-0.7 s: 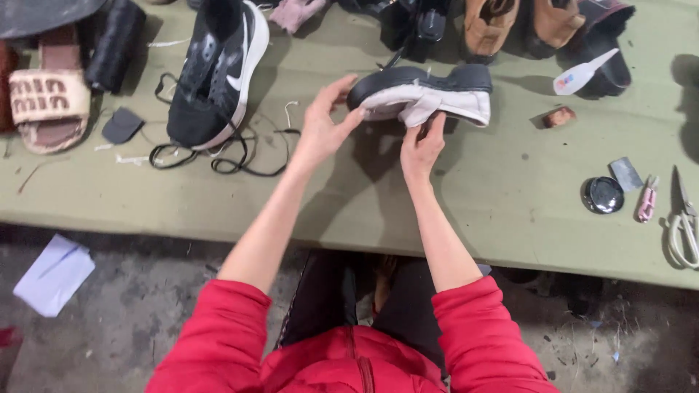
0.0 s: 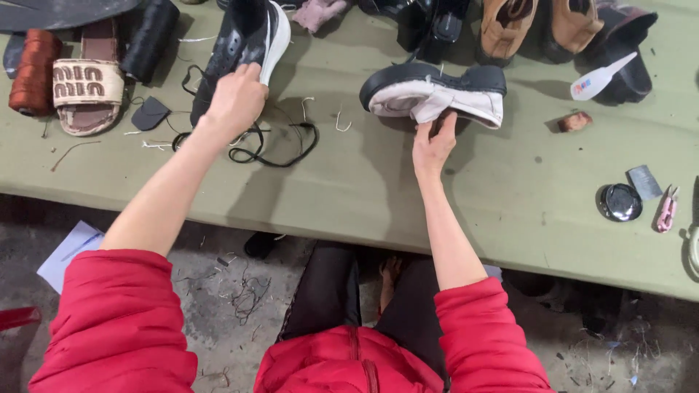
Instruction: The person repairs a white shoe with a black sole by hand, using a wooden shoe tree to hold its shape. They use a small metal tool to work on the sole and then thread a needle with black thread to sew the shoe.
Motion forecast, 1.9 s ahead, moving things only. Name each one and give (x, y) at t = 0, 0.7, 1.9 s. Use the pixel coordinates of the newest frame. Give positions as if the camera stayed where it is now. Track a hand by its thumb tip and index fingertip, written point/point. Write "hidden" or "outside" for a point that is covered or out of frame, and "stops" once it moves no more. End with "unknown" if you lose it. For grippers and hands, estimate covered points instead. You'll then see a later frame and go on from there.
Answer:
left hand: (257, 93)/(256, 98) (263, 89)/(267, 91) (277, 7)/(275, 23)

